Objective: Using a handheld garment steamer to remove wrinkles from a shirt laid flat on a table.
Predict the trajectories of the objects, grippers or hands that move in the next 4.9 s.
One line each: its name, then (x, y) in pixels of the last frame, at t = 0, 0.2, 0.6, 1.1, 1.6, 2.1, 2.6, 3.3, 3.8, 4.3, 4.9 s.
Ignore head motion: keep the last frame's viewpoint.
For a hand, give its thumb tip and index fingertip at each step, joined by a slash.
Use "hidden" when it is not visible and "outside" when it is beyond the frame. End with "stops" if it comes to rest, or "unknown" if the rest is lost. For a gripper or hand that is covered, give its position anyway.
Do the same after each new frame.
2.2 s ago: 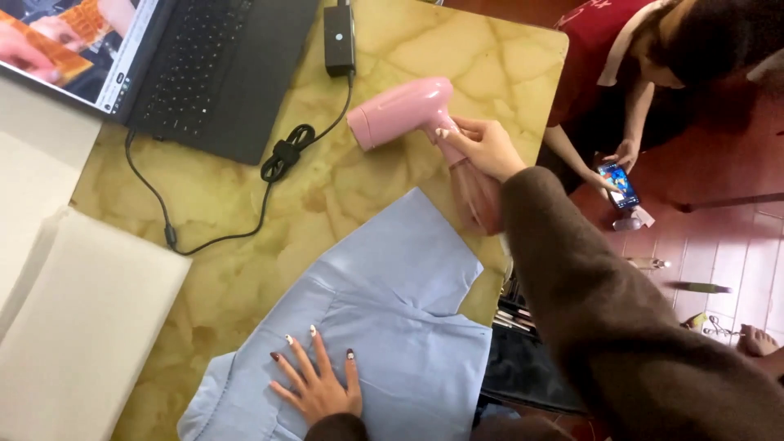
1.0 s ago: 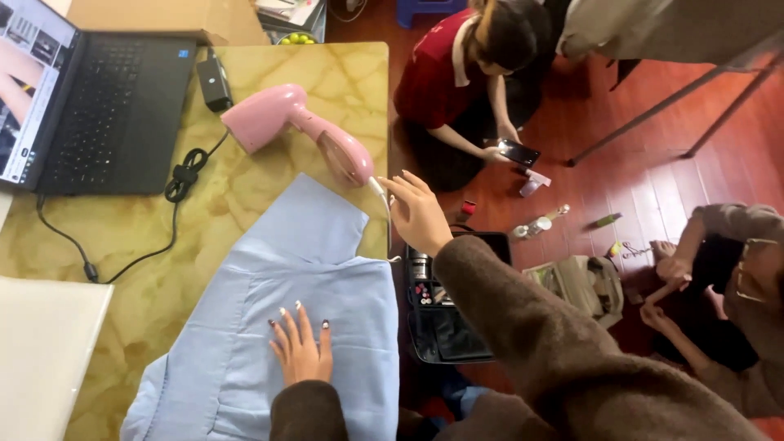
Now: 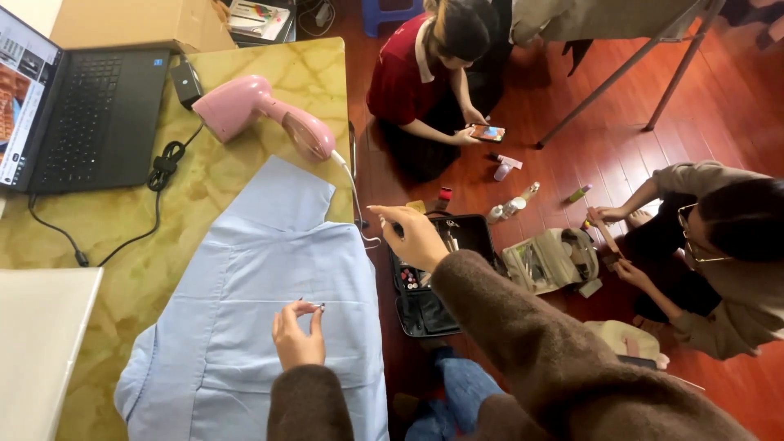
light blue short-sleeved shirt: (270, 343) (270, 343) (270, 343) (270, 343) (270, 343) (270, 343) (300, 343) (244, 354) (264, 343) stops
left hand: (317, 310)/(307, 310) (314, 305)/(305, 298) (317, 293)/(310, 284) (290, 349)/(274, 334) (237, 428)/outside outside outside outside outside outside outside
right hand: (386, 224)/(371, 209) (386, 218)/(367, 205) (392, 194)/(365, 188) (343, 227)/(317, 217) (273, 258)/(252, 246) (220, 245)/(217, 231) (207, 228)/(213, 221) (117, 224)/(123, 215) (182, 210)/(199, 214) (233, 236)/(247, 238) (207, 219)/(213, 223)

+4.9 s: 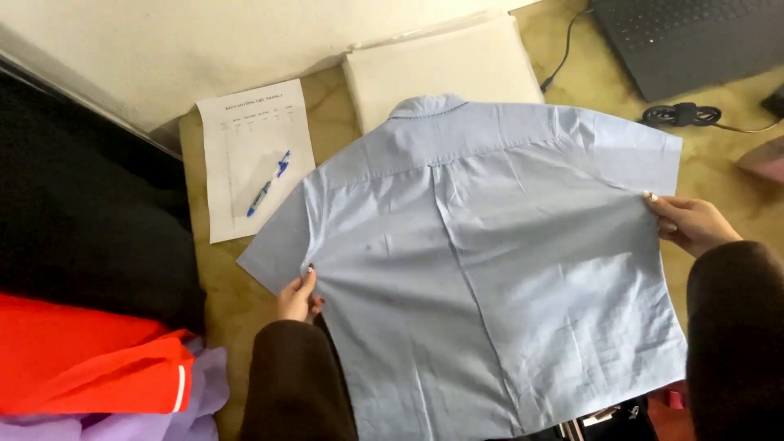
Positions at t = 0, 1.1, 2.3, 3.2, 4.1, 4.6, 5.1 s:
light blue short-sleeved shirt: (472, 263) (468, 237) (451, 237) stops
left hand: (314, 270)/(319, 280) (339, 166)/(319, 149) (390, 208)/(362, 184) (427, 279)/(411, 251) (495, 371)/(489, 336) (471, 329)/(442, 300) (495, 207)/(486, 176)
right hand: (648, 200)/(639, 204) (589, 123)/(589, 111) (529, 164)/(548, 131) (536, 266)/(538, 236) (512, 366)/(504, 337) (635, 329)/(635, 302) outside

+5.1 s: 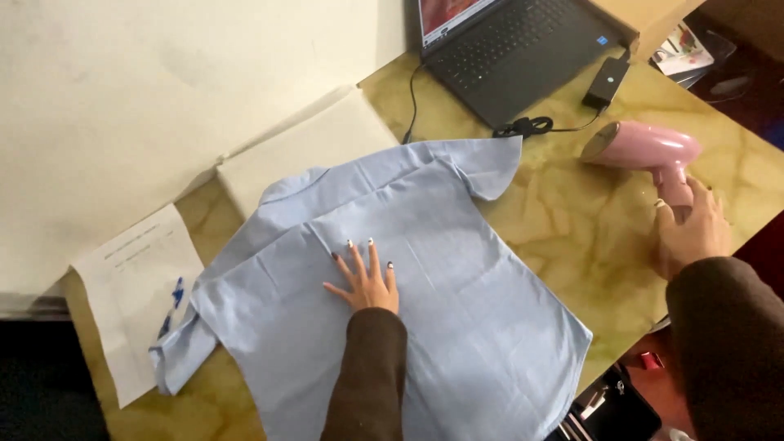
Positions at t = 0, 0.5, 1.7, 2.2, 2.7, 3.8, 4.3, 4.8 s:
pink handheld garment steamer: (670, 181) (675, 192) (474, 275) (440, 255) (485, 322) (430, 252) (489, 336) outside
left hand: (389, 267)/(370, 243) (387, 256)/(367, 233) (374, 326)/(363, 303) (389, 330)/(364, 304) (400, 325)/(373, 303) (399, 335)/(371, 304) (398, 328)/(374, 302) (419, 334)/(390, 303)
right hand: (664, 207)/(688, 181) (657, 206)/(667, 212) (428, 341)/(441, 293) (392, 287)/(408, 253) (461, 371)/(474, 338) (385, 284)/(406, 254) (470, 384)/(482, 348) outside

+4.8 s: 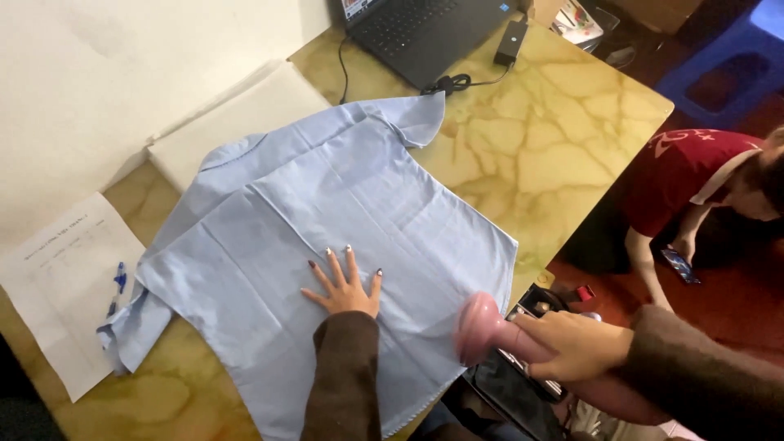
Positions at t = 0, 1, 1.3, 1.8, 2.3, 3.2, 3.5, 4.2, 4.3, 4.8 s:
pink handheld garment steamer: (524, 345) (435, 228) (506, 284) (484, 242) (421, 200) (500, 237) (413, 168) (520, 236) (538, 252) (456, 183)
left hand: (378, 274)/(347, 250) (362, 223)/(355, 202) (382, 225)/(357, 198) (367, 217)/(351, 200) (348, 210)/(356, 190) (375, 214)/(367, 191) (355, 205)/(336, 185) (387, 223)/(373, 193) (389, 222)/(374, 193) (373, 211)/(359, 186)
right hand: (531, 370)/(523, 342) (428, 248)/(426, 223) (505, 307)/(497, 276) (485, 258)/(475, 239) (413, 216)/(418, 200) (485, 238)/(489, 252) (406, 181)/(411, 174) (519, 251)/(516, 242) (539, 267)/(535, 265) (442, 208)/(444, 189)

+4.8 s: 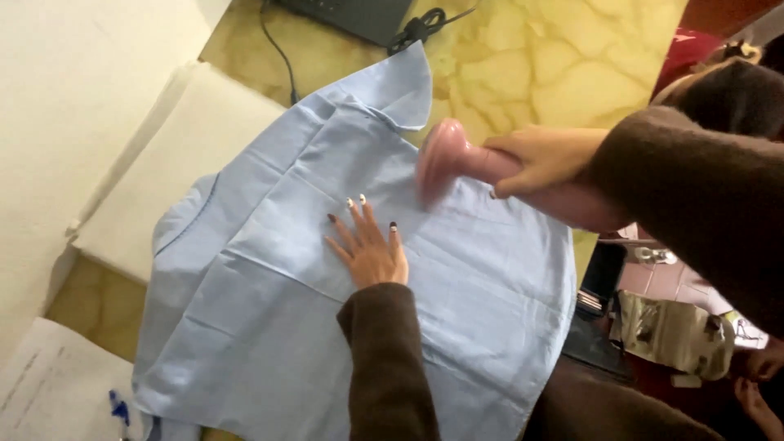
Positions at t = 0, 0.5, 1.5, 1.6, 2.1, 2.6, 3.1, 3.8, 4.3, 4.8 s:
pink handheld garment steamer: (496, 167) (512, 170) (439, 151) (446, 156) (587, 240) (556, 234) (447, 192) (617, 304) (410, 208) (505, 253)
left hand: (394, 226)/(365, 199) (405, 229)/(382, 200) (364, 192)/(348, 167) (373, 197)/(368, 171) (419, 198)/(399, 169) (387, 184)/(371, 163) (377, 232)/(363, 208) (405, 235)/(383, 207) (392, 287)/(362, 268) (407, 287)/(377, 268)
right hand: (490, 208)/(477, 176) (512, 206)/(502, 175) (441, 187)/(437, 157) (450, 189)/(443, 160) (597, 272)/(570, 220) (549, 268)/(542, 230) (442, 225)/(442, 190) (633, 341)/(620, 304) (400, 243)/(401, 197) (509, 290)/(510, 254)

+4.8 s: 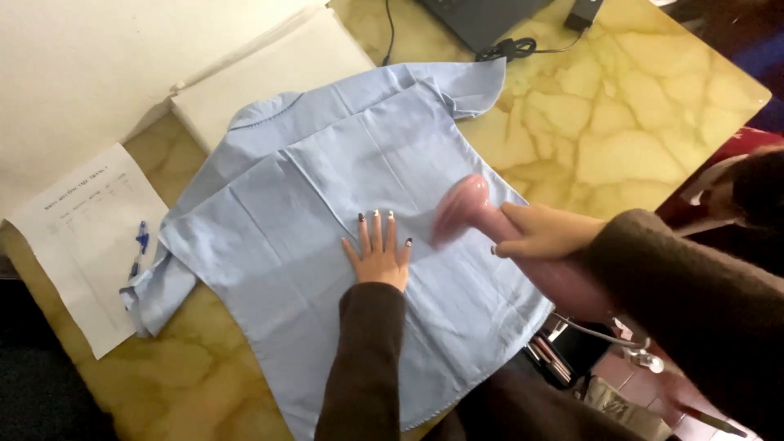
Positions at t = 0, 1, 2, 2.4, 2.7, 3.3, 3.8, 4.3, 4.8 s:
pink handheld garment steamer: (502, 229) (419, 190) (502, 281) (415, 198) (416, 219) (531, 357) (475, 272) (394, 185) (491, 302)
left hand: (408, 243)/(391, 218) (390, 253)/(367, 227) (409, 262)/(398, 228) (381, 263)/(355, 237) (378, 270)/(348, 241) (404, 270)/(388, 243) (396, 273)/(369, 248) (398, 272)/(367, 246) (403, 269)/(391, 247)
right hand: (493, 255)/(506, 235) (397, 195)/(417, 181) (491, 297)/(494, 270) (404, 207)/(412, 186) (397, 229)/(416, 214) (519, 376)/(533, 355) (463, 287)/(469, 260) (376, 193)/(398, 181) (477, 322)/(490, 301)

